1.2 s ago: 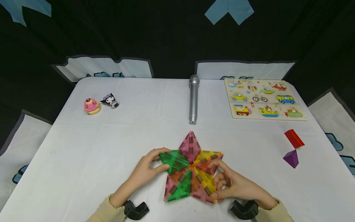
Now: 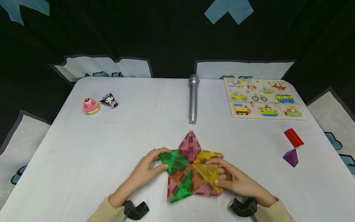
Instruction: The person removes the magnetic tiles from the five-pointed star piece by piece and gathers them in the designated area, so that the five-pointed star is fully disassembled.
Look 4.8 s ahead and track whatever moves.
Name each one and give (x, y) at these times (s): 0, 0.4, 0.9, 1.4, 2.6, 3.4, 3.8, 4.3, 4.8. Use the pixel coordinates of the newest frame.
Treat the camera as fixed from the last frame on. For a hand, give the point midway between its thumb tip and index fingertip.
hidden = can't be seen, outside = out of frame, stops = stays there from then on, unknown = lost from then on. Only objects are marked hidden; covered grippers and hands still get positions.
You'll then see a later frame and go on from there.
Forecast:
yellow triangular magnetic tile: (210, 175) (226, 148) (263, 133) stops
pink triangular magnetic tile: (202, 186) (202, 186) (202, 186) (202, 186) (201, 191) (236, 128) stops
small yellow triangular magnetic tile: hidden (198, 176) (198, 176) (198, 176) (198, 176) (198, 176) (198, 176) (196, 179) (199, 185)
right hand: (206, 170) (224, 146) (259, 132) (206, 169) (201, 192) (232, 131) (201, 157) (190, 176) (197, 184)

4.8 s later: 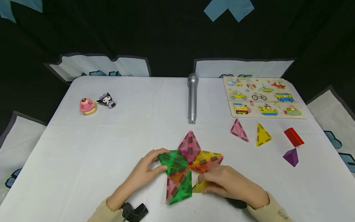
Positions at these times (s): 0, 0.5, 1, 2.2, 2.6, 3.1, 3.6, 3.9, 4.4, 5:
small yellow triangular magnetic tile: (200, 187) (217, 130) (211, 128) stops
green triangular magnetic tile: (184, 189) (184, 189) (184, 189) (185, 188) (185, 188) (185, 187) (186, 185) (186, 185) (187, 188) (253, 162)
right hand: (197, 186) (213, 125) (207, 125) (183, 183) (185, 183) (183, 181) (183, 178) (185, 180) (186, 183) (251, 152)

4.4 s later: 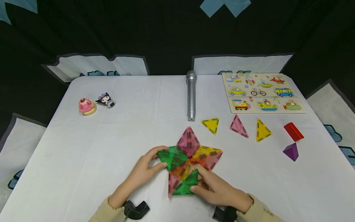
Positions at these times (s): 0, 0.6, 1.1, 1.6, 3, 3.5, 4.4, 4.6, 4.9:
green triangular magnetic tile: (187, 185) (252, 158) (259, 156) (264, 156) stops
pink triangular magnetic tile: (175, 178) (175, 178) (175, 178) (178, 180) (235, 148) (230, 150) stops
yellow triangular magnetic tile: (184, 173) (184, 173) (184, 173) (184, 173) (184, 173) (184, 173) (179, 182) (198, 173) (270, 168)
right hand: (186, 180) (250, 148) (256, 146) (173, 178) (230, 141) (224, 144) (179, 182) (202, 175) (269, 168)

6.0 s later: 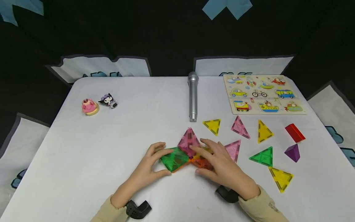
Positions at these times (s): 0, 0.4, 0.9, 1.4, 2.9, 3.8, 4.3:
green triangular magnetic tile: (173, 162) (173, 162) (173, 163) (173, 165) (168, 131) stops
green triangular magnetic tile: (177, 154) (177, 154) (177, 154) (177, 154) (177, 154) (177, 163) (176, 165)
left hand: (168, 161) (163, 161) (162, 159) (162, 162) (152, 130) (164, 166) (162, 168)
right hand: (191, 159) (184, 157) (184, 158) (183, 158) (184, 166) (184, 166) (182, 168)

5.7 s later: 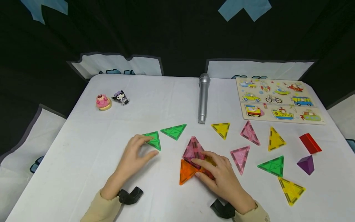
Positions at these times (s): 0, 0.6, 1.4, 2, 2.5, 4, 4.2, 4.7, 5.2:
orange triangular magnetic tile: (186, 172) (185, 166) (129, 127) (123, 133) stops
pink triangular magnetic tile: (190, 152) (190, 152) (190, 152) (190, 154) (190, 156) (121, 159) (120, 158) stops
pink triangular magnetic tile: (198, 148) (198, 148) (198, 148) (198, 150) (197, 151) (195, 152) (195, 152) (195, 164) (195, 155)
yellow, pink and orange magnetic tile pyramid: (208, 167) (208, 167) (208, 167) (208, 172) (210, 175) (209, 176) (209, 176) (210, 175) (211, 174)
left hand: (154, 146) (177, 168) (120, 131) (121, 132) (184, 161) (117, 162) (114, 160) (184, 158) (194, 163)
right hand: (189, 167) (190, 167) (190, 167) (192, 167) (194, 169) (193, 171) (193, 171) (196, 174) (197, 173)

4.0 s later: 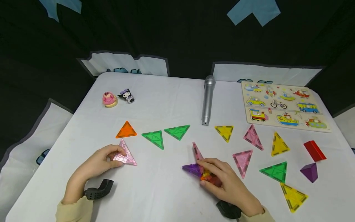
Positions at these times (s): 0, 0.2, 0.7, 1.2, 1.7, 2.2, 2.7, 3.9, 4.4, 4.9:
pink triangular magnetic tile: (197, 152) (197, 152) (197, 164) (198, 155) (199, 155) (166, 158) (149, 162) stops
purple triangular magnetic tile: (192, 170) (192, 170) (192, 170) (192, 170) (192, 170) (192, 170) (192, 170) (199, 146) (201, 144) (199, 143)
left hand: (121, 159) (119, 157) (186, 158) (196, 164) (196, 164) (159, 168) (166, 169) (193, 144) (195, 142) (199, 173)

